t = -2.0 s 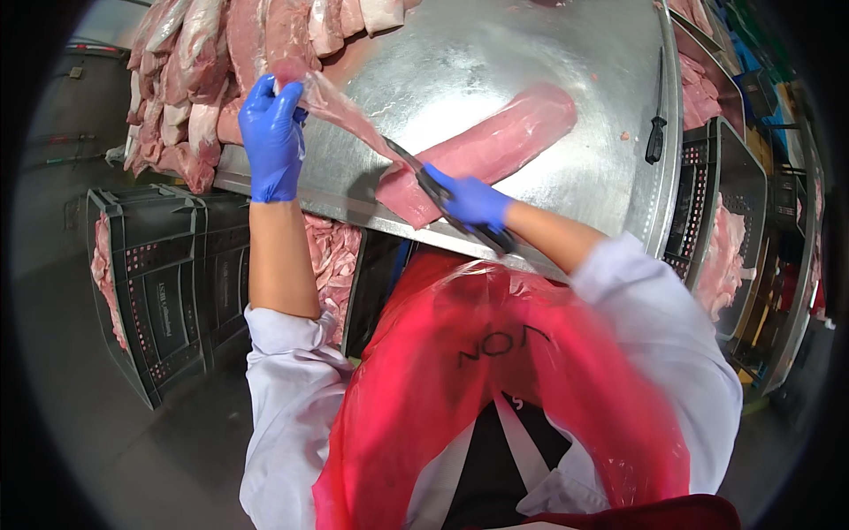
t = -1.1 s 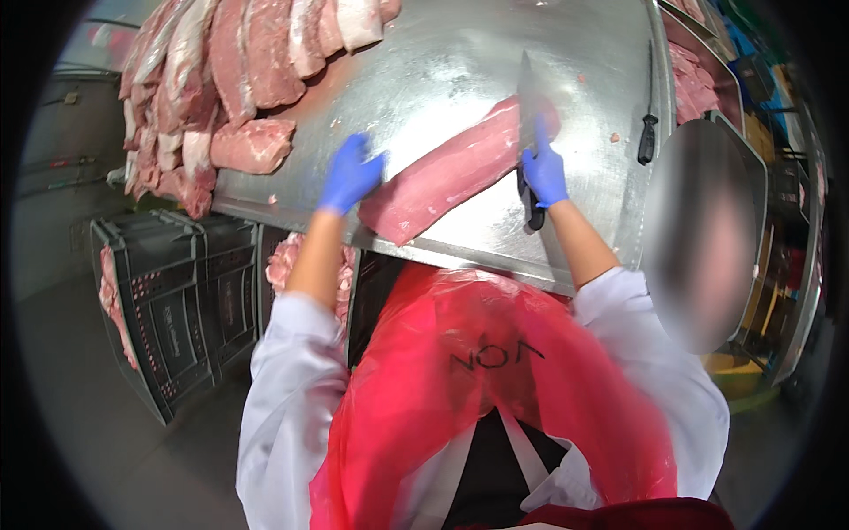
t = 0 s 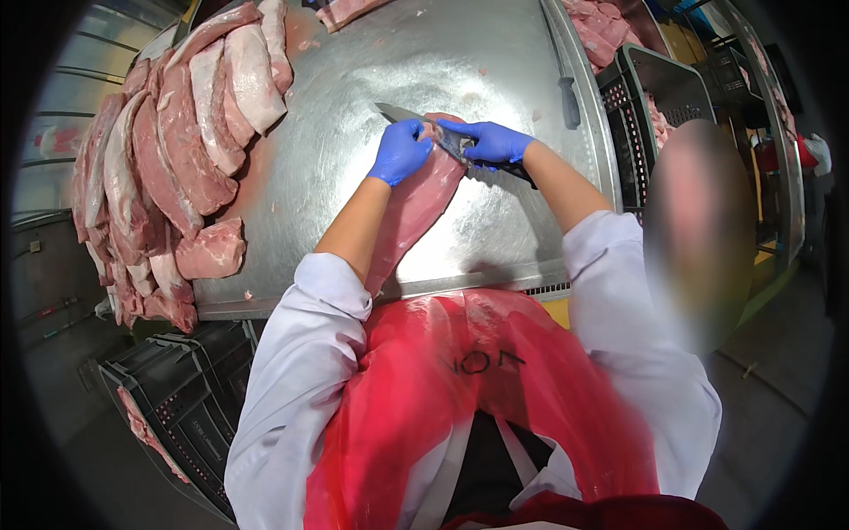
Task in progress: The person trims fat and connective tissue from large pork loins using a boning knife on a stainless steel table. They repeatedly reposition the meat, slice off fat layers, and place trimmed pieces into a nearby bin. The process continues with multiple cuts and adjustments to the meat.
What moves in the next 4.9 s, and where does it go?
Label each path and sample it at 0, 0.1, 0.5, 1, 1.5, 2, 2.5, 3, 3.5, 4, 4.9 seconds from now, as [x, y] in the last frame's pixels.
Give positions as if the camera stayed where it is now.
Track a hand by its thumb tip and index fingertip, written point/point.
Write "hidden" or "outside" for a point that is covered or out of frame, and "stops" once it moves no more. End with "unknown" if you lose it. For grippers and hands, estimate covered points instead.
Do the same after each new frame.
large black-handled knife: [460, 146] [488, 161] [480, 192] [450, 252] [423, 241] [445, 255] [558, 259] [586, 262] [561, 210] [518, 222] [513, 247]
lean trimmed pork loin: [419, 199] [415, 199] [411, 197] [401, 207] [401, 207] [407, 194] [450, 185] [426, 179] outside hidden hidden
short pork trimming: hidden hidden [413, 125] [377, 148] [258, 383] hidden hidden hidden hidden hidden hidden
pork loin with fat cap: [190, 139] [190, 139] [190, 139] [190, 139] [190, 139] [190, 139] [190, 139] [190, 139] [190, 139] [192, 142] [237, 128]
left hand: [429, 138]/[422, 140] [418, 137]/[411, 140] [416, 122]/[405, 133] [373, 144]/[371, 138] [253, 384]/[255, 380] [373, 223]/[351, 201] [428, 15]/[446, 14] [428, 163]/[413, 156] [313, 44]/[291, 40] [197, 159]/[200, 157] [245, 147]/[250, 137]
right hand: [477, 155]/[447, 126] [498, 168]/[463, 138] [486, 198]/[453, 163] [451, 253]/[423, 218] [440, 249]/[406, 217] [467, 264]/[433, 223] [564, 285]/[566, 240] [591, 294]/[600, 259] [570, 230]/[570, 188] [531, 251]/[534, 211] [520, 277]/[532, 242]

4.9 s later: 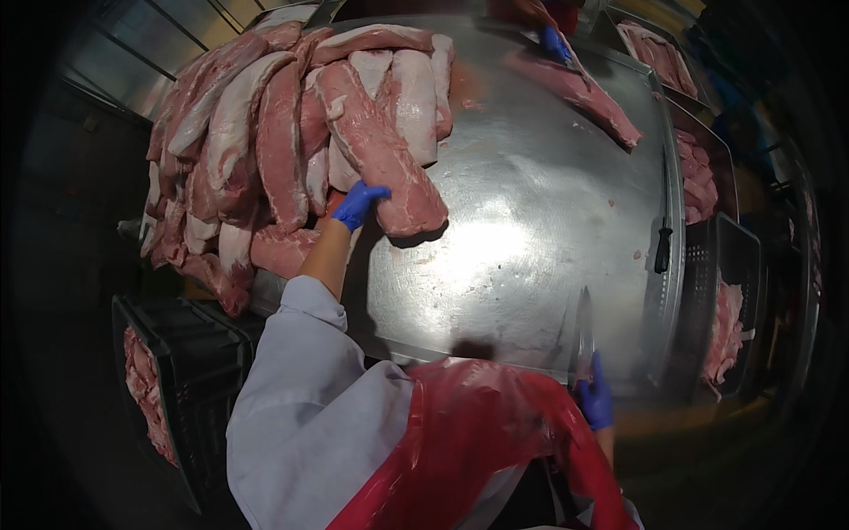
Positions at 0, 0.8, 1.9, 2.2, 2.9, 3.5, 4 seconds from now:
large black-handled knife: [582, 355] [604, 383] [599, 326] [617, 336] [592, 272] [589, 237] [581, 239]
pork loin with fat cap: [381, 152] [499, 236] [504, 293] [487, 265] [497, 255] [540, 263] [538, 263]
left hand: [382, 176]/[387, 167] [507, 214]/[499, 205] [524, 257]/[501, 211] [504, 223]/[487, 194] [514, 212]/[505, 191] [560, 229]/[565, 191] [560, 231]/[566, 191]
right hand: [581, 381]/[598, 355] [597, 406]/[617, 379] [591, 340]/[593, 330] [612, 346]/[617, 329] [587, 282]/[606, 258] [585, 241]/[602, 216] [580, 234]/[590, 207]

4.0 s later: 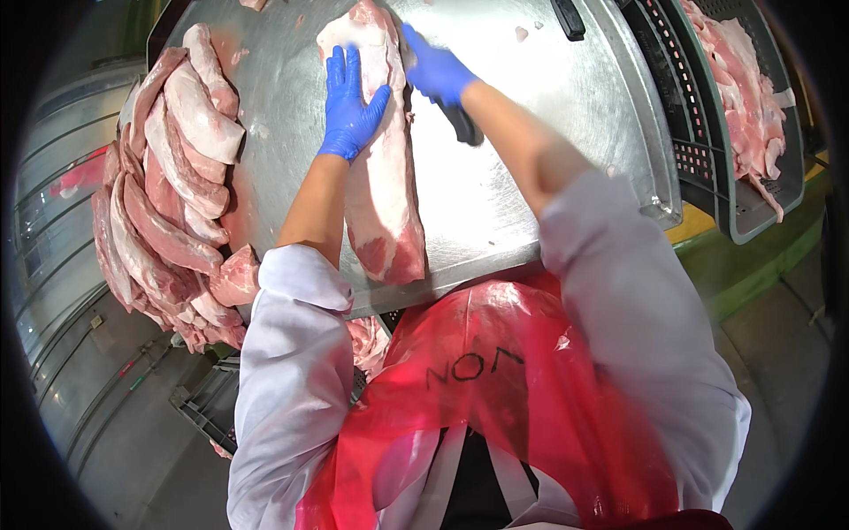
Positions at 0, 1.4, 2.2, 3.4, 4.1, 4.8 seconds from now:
large black-handled knife: [424, 73] [597, 239] [609, 137] [454, 134] [393, 236] [390, 296]
long fatty pork trimming: hidden hidden hidden [362, 139] [321, 175] [249, 307]
left hand: [387, 89]/[351, 47] [348, 98]/[362, 88] [468, 68]/[453, 45] [359, 154]/[354, 149] [314, 168]/[316, 170] [201, 303]/[198, 282]
right hand: [414, 71]/[410, 28] [605, 279]/[617, 220] [612, 169]/[623, 106] [467, 157]/[448, 95] [392, 240]/[366, 195] [399, 295]/[358, 270]

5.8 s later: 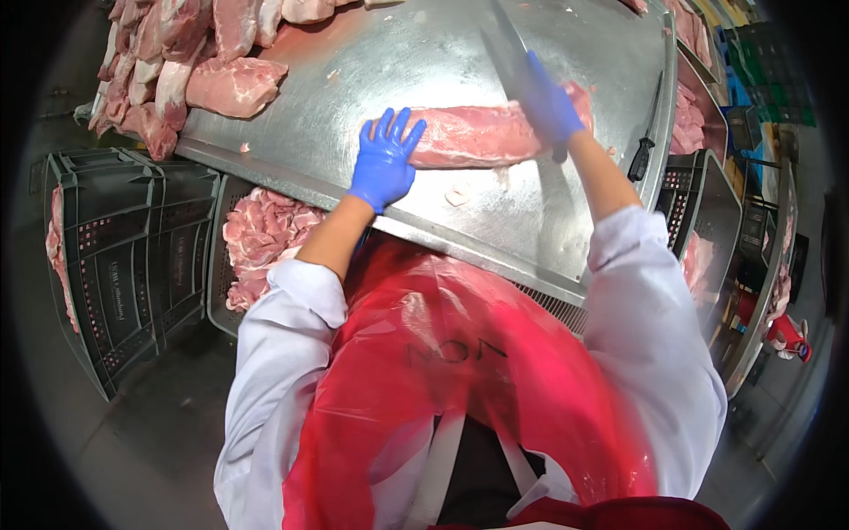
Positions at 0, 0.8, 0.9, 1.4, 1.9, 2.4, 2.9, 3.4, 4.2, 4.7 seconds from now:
large black-handled knife: [523, 79] [451, 57] [432, 52] [464, 69] [556, 146] [461, 77] [432, 75] [474, 110] [549, 193] [468, 157]
pork loin with fat cap: [478, 136] [505, 145] [505, 145] [505, 145] [505, 145] [498, 148] [500, 139] [491, 138] [480, 130] [480, 130]
small scrap of fat: [456, 196] [252, 218] [236, 221] hidden hidden hidden hidden hidden hidden hidden
flat flap of pork trimming: hidden hidden hidden hidden hidden hidden hidden [430, 100] [437, 130] [435, 134]
left hand: [406, 161]/[421, 119] [246, 212]/[240, 207] [239, 222]/[227, 215] [282, 240]/[267, 229] [384, 143]/[373, 143] [431, 96]/[436, 104] [437, 95]/[440, 100] [426, 99]/[427, 105] [404, 96]/[401, 99] [404, 101]/[403, 105]
right hand: [527, 89]/[531, 53] [463, 71]/[444, 33] [455, 69]/[428, 40] [495, 84]/[458, 63] [580, 158]/[539, 119] [472, 90]/[452, 50] [457, 93]/[431, 63] [493, 118]/[460, 91] [566, 226]/[556, 187] [486, 171]/[458, 131]

